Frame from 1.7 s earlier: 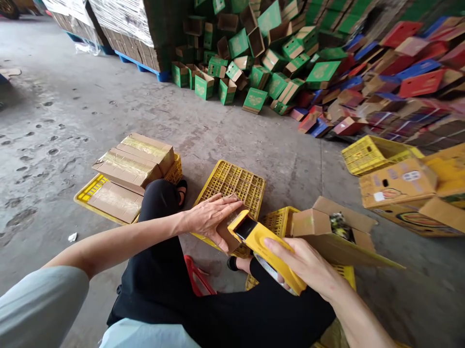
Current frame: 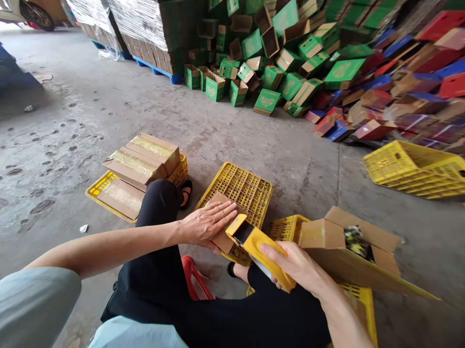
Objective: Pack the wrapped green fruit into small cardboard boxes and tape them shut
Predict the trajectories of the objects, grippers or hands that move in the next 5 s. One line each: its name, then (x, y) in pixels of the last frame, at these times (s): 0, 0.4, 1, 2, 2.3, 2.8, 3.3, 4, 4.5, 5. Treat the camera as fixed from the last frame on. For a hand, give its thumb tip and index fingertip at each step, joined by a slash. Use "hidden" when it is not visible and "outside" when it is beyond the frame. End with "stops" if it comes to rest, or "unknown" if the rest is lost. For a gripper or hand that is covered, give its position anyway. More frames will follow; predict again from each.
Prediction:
yellow tape dispenser: (260, 251) (269, 260) hidden (266, 274) (268, 272) (294, 301) (276, 289) (266, 272) (261, 255) (256, 239)
left hand: (222, 252)/(236, 213) (225, 253)/(239, 214) (226, 260)/(245, 226) (224, 250)/(231, 209) (224, 251)/(232, 208) (223, 248)/(231, 207) (235, 258)/(229, 204) (236, 245)/(233, 199) (214, 202)/(219, 205) (210, 193)/(220, 207)
right hand: (260, 243)/(265, 262) (268, 250)/(272, 271) unknown

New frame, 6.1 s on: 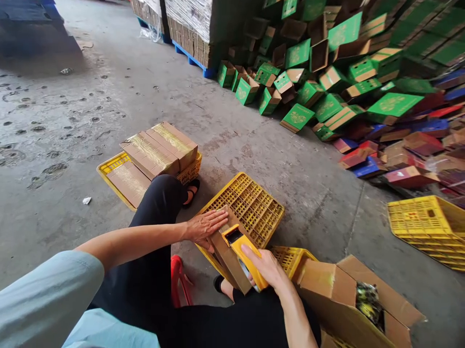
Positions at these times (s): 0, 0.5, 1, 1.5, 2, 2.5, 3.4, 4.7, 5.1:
yellow tape dispenser: (245, 256) (248, 269) (257, 279) (260, 283) (264, 292) (256, 275) (259, 293) (255, 266) (256, 283)
small brown cardboard box: (232, 249) (231, 251) (235, 251) (233, 254) (235, 256) (235, 242) (237, 234) (243, 217) (242, 217)
left hand: (214, 252)/(227, 220) (217, 264)/(234, 234) (218, 264)/(238, 237) (221, 277)/(242, 248) (225, 271)/(245, 250) (226, 249)/(243, 240) (228, 252)/(246, 237) (230, 247)/(251, 231) (231, 250)/(251, 231)
right hand: (243, 244)/(246, 263) (246, 256)/(249, 275) (255, 269)/(259, 287) (256, 271)/(262, 291) (260, 285)/(266, 301) (255, 263)/(255, 284) (260, 276)/(254, 295) (256, 257)/(252, 270) (258, 275)/(253, 289)

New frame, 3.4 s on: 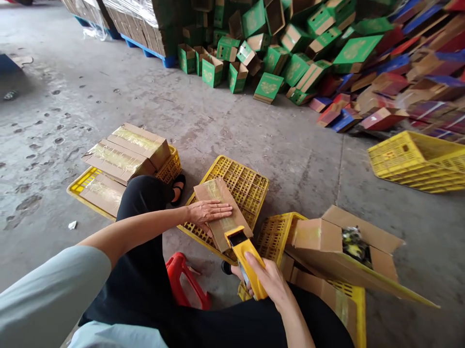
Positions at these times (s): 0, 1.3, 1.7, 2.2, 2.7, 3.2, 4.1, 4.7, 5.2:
yellow tape dispenser: (247, 261) (241, 237) (243, 253) (246, 257) (246, 263) (244, 256) (277, 275) (267, 271) (270, 309)
small brown cardboard box: (222, 214) (224, 196) (223, 196) (224, 197) (224, 198) (225, 198) (230, 213) (229, 211) (227, 249)
left hand: (216, 233)/(231, 213) (218, 227)/(235, 207) (220, 230)/(235, 207) (226, 235)/(239, 212) (225, 237)/(241, 219) (219, 178)/(216, 166) (214, 186)/(210, 189) (210, 183)/(211, 187) (212, 210)/(206, 219)
right hand: (245, 246)/(244, 264) (240, 229)/(239, 243) (243, 245)/(243, 260) (246, 251)/(243, 264) (245, 249)/(245, 269) (242, 241)/(242, 261) (272, 259)/(280, 282) (260, 257)/(269, 273) (265, 282)/(278, 308)

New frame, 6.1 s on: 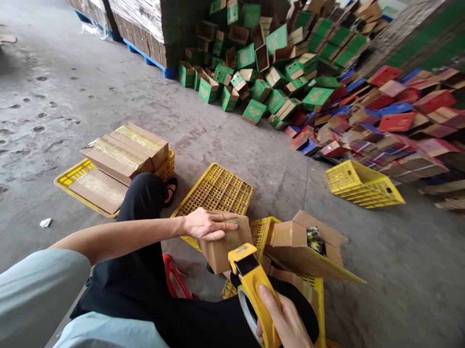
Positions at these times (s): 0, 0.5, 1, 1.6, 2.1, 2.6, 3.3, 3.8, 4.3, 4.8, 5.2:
yellow tape dispenser: (254, 295) (250, 289) (245, 281) (241, 272) (241, 285) (233, 277) (212, 229) (213, 227) (213, 224) (217, 235) (217, 239)
small brown cardboard box: (225, 242) (229, 237) (227, 221) (225, 221) (226, 222) (222, 223) (211, 240) stops
left hand: (223, 238)/(237, 227) (221, 261)/(242, 233) (210, 250)/(237, 220) (216, 257)/(242, 233) (220, 255)/(242, 232) (231, 200)/(221, 203) (210, 193)/(215, 191) (206, 202)/(211, 192) (198, 229)/(210, 199) (199, 227)/(209, 199) (197, 238)/(213, 212)
right hand: (259, 279)/(253, 302) (253, 272)/(247, 293) unknown

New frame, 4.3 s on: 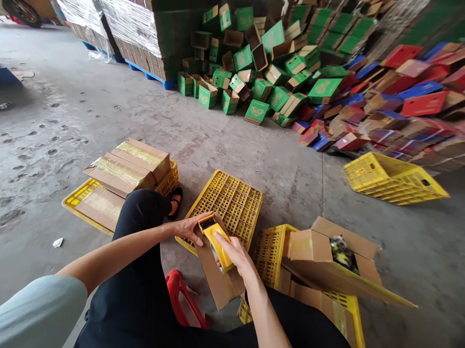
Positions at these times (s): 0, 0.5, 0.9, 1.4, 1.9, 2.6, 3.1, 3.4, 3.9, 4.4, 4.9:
yellow tape dispenser: (217, 243) (222, 257) (222, 261) (227, 243) (232, 264) (232, 251) (240, 271) (240, 276) (240, 275) (243, 296) (238, 278)
small brown cardboard box: (221, 263) (217, 261) (219, 264) (221, 248) (220, 247) (220, 235) (222, 233) (220, 234) (223, 234) (221, 235) (224, 225)
left hand: (201, 248)/(213, 212) (202, 246)/(213, 213) (201, 258)/(217, 228) (206, 236)/(220, 215) (203, 237)/(221, 219) (211, 236)/(227, 223) (210, 237)/(229, 225) (208, 244)/(229, 231) (215, 250)/(230, 241) (211, 252)/(228, 245) (216, 264)/(238, 242)
right hand: (215, 232)/(215, 244) (223, 250)/(224, 263) (221, 250)/(224, 264) (225, 228)/(225, 243) (234, 258)/(232, 270) (232, 242)/(229, 254) (239, 257)/(234, 269) (239, 262)/(235, 274) (239, 270)/(236, 280) (244, 285)/(240, 297) (239, 271)/(235, 281)

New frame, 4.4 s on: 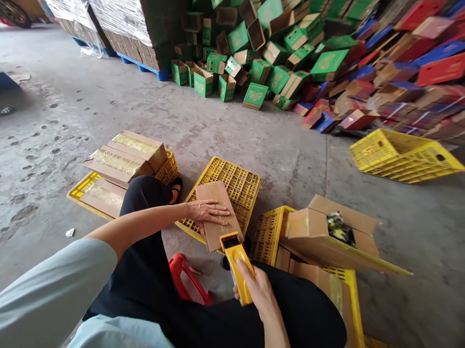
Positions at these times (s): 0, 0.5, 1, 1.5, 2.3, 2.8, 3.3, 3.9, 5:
yellow tape dispenser: (238, 267) (233, 252) (237, 264) (237, 268) (234, 268) (234, 275) (233, 271) (231, 265) (217, 199)
small brown cardboard box: (218, 216) (220, 206) (221, 205) (221, 206) (222, 207) (220, 212) (222, 240) (206, 223) (190, 197)
left hand: (209, 232)/(225, 225) (214, 242)/(234, 221) (213, 241)/(234, 223) (216, 250)/(237, 231) (221, 208)/(226, 191) (210, 180)/(208, 184) (203, 196)/(204, 204) (213, 216)/(228, 206) (197, 185)/(208, 166)
right hand: (238, 257)/(236, 269) (233, 245)/(231, 255) (237, 259)/(234, 269) (237, 259)/(233, 268) (234, 255)/(230, 268) (233, 258)/(231, 277) unknown

